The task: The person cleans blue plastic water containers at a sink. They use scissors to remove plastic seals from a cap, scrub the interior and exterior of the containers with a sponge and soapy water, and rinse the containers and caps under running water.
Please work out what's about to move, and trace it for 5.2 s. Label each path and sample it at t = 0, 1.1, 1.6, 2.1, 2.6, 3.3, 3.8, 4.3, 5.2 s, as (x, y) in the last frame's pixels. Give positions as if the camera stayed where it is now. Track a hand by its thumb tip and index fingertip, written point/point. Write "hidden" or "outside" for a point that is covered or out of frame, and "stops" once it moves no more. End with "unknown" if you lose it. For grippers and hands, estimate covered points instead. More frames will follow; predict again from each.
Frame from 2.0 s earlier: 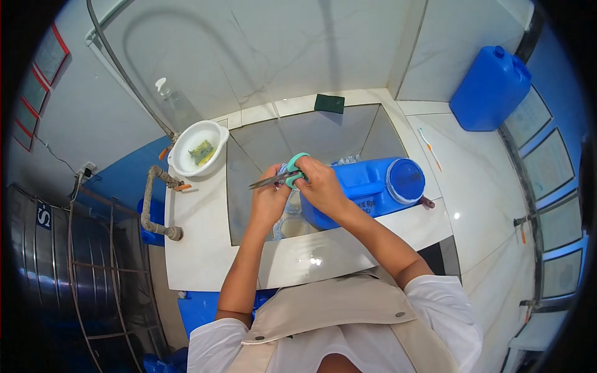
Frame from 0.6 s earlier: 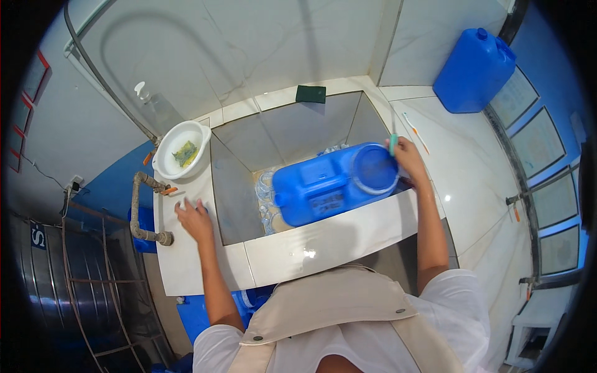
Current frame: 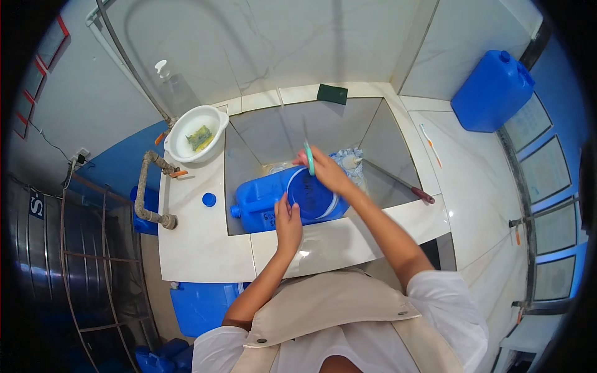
scissors with mint green handles: (309, 155) (288, 156) (303, 176) (306, 174) (284, 164) (292, 134) (365, 115) (306, 146) (205, 173)
large round blue lid: (312, 194) (309, 189) (283, 167) (291, 181) (288, 186) (282, 161) (258, 142) (219, 182) (222, 165)
yellow sponge: (200, 138) (200, 138) (200, 138) (200, 138) (200, 138) (200, 138) (200, 138) (200, 138) (216, 120)
clear printed plastic lid seal: (312, 220) (312, 213) (271, 142) (281, 158) (277, 158) (281, 145) (316, 134) hidden hidden
left hand: (295, 203)/(286, 192) (300, 206)/(295, 196) (273, 155)/(270, 144) (287, 165)/(284, 152) (289, 167)/(288, 157) (285, 161)/(281, 146) (252, 159)/(246, 150) (211, 182)/(211, 180) (207, 160)/(221, 152)
right hand: (301, 156)/(302, 153) (284, 159)/(284, 165) (307, 173)/(307, 198) (299, 167)/(300, 190) (300, 167)/(295, 153) (297, 140)/(297, 130) (361, 114)/(363, 111) (306, 147)/(307, 131) (219, 128)/(215, 114)

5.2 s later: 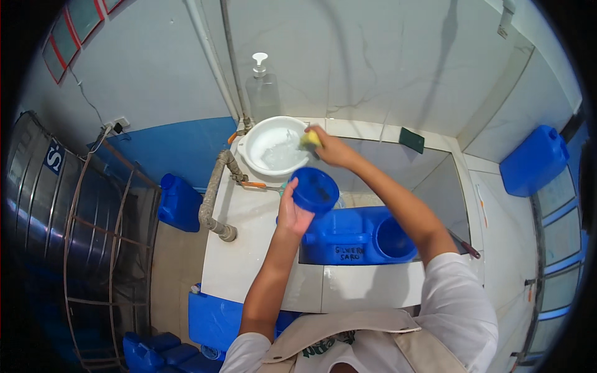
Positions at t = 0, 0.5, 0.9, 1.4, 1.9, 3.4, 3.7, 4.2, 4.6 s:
large round blue lid: (314, 190) (346, 177) (301, 189) (270, 222) stops
blue water container with black lettering: (354, 237) (354, 237) (354, 237) (351, 238) (382, 216) (352, 217) (345, 219) (352, 215) (369, 215)
yellow sponge: (311, 139) (324, 178) (298, 145) (296, 149) hidden (385, 189) (347, 224) (376, 189) (417, 178)
left hand: (297, 180)/(312, 174) (314, 168)/(335, 164) (295, 187)/(304, 182) (324, 238)/(313, 216) (393, 214)/(378, 206) (322, 199)/(315, 214) (314, 203)/(309, 219) (323, 200)/(317, 211) (377, 204)/(364, 204)
right hand: (312, 148)/(308, 132) (332, 183)/(329, 176) (296, 150)/(294, 145) (301, 154)/(295, 151) (400, 182)/(402, 180) (374, 199)/(372, 196) (355, 222)/(349, 216) (365, 204)/(373, 187) (413, 177)/(405, 175)

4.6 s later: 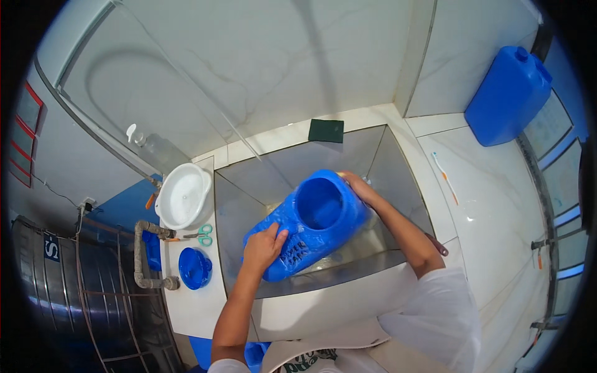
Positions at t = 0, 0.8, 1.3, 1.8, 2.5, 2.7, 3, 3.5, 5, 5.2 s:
blue water container with black lettering: (308, 227) (313, 229) (294, 236) (285, 235) (291, 231) (300, 227) (305, 218) (294, 223) (289, 226) (284, 227)
yellow sponge: (341, 174) (316, 171) (278, 184) (275, 206) (266, 223) (288, 213) (305, 154) (261, 147) (184, 197) (184, 197)
left hand: (285, 229)/(276, 229) (297, 209)/(287, 196) (278, 239)/(269, 229) (238, 220)/(242, 226) (253, 203)/(235, 196) (261, 196)/(244, 190) (282, 210)/(266, 211) (277, 208)/(268, 217) (264, 215)/(262, 221) (262, 220)/(257, 222)
right hand: (338, 174)/(330, 173) (324, 164)/(326, 158) (286, 177)/(281, 181) (281, 211)/(284, 196) (274, 233)/(273, 224) (296, 223)/(289, 208) (309, 160)/(307, 155) (268, 150)/(264, 137) (267, 151)/(267, 152) (254, 148)/(253, 149)

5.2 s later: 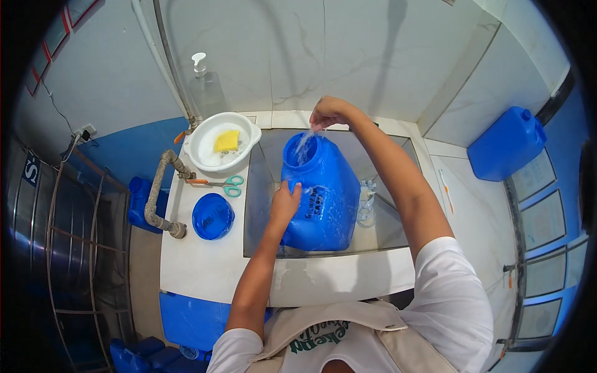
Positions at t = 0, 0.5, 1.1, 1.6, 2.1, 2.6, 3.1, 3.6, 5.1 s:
blue water container with black lettering: (319, 194) (326, 194) (331, 182) (340, 180) (331, 187) (317, 197) (340, 178) (328, 189) (257, 141)
left hand: (297, 184)/(287, 187) (309, 186)/(298, 184) (331, 155)/(322, 145) (338, 148)/(335, 137) (314, 160)/(302, 158) (289, 182)/(281, 188) (339, 155)/(332, 141) (310, 160)/(308, 174) (187, 239)/(203, 226)
right hand: (313, 118)/(310, 118) (317, 119)/(312, 123) (313, 117)/(309, 118) (321, 124)/(318, 129) (318, 125)/(316, 130) (315, 124)/(312, 127) (311, 112)/(310, 123) (321, 169)/(315, 154) (297, 43)/(310, 40)

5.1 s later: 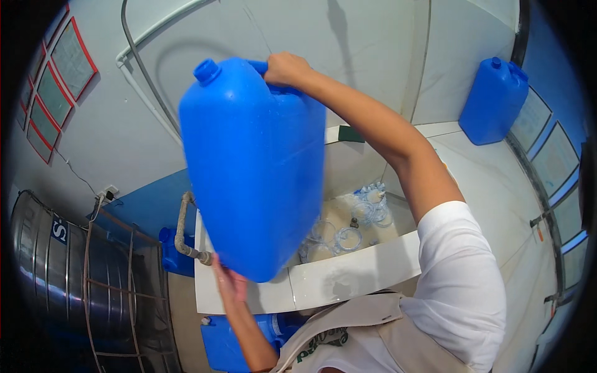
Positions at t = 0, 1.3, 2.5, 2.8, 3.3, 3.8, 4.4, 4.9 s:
blue water container with black lettering: (252, 168) (263, 182) (352, 154) (350, 190) (326, 204) (328, 193) (325, 198) (294, 170)
left hand: (213, 259)/(226, 248) (214, 264)/(227, 256) (272, 118)/(257, 111) (327, 185)/(314, 176) (307, 205)/(297, 201) (312, 180)/(302, 176) (303, 178)/(302, 187) (273, 229)/(284, 229)
right hand: (260, 83)/(272, 76) (267, 101)/(274, 93) (404, 145)/(398, 145) (340, 167)/(339, 145) (308, 149)/(309, 148) (297, 134)/(297, 139) (309, 176)/(298, 161) (283, 123)/(269, 105)

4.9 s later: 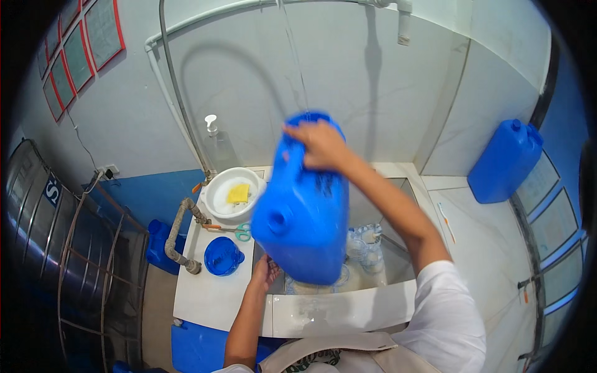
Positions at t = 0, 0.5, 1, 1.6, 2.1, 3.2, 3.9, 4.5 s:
blue water container with black lettering: (302, 200) (260, 180) (263, 186) (266, 209) (249, 202) (387, 183) (392, 187) (388, 189)
left hand: (268, 251)/(279, 254) (191, 268)/(211, 259) (197, 271)/(211, 263) (193, 283)/(209, 277) (188, 279)/(203, 272) (210, 210)/(210, 209) (201, 206)/(197, 202) (196, 207)/(195, 203)
right hand: (302, 154)/(292, 132) (291, 93)/(300, 88) (296, 100)/(306, 96) (290, 120)/(302, 114) (284, 114)/(297, 109) (362, 228)/(362, 218) (382, 227)/(371, 220) (360, 234)/(362, 222)

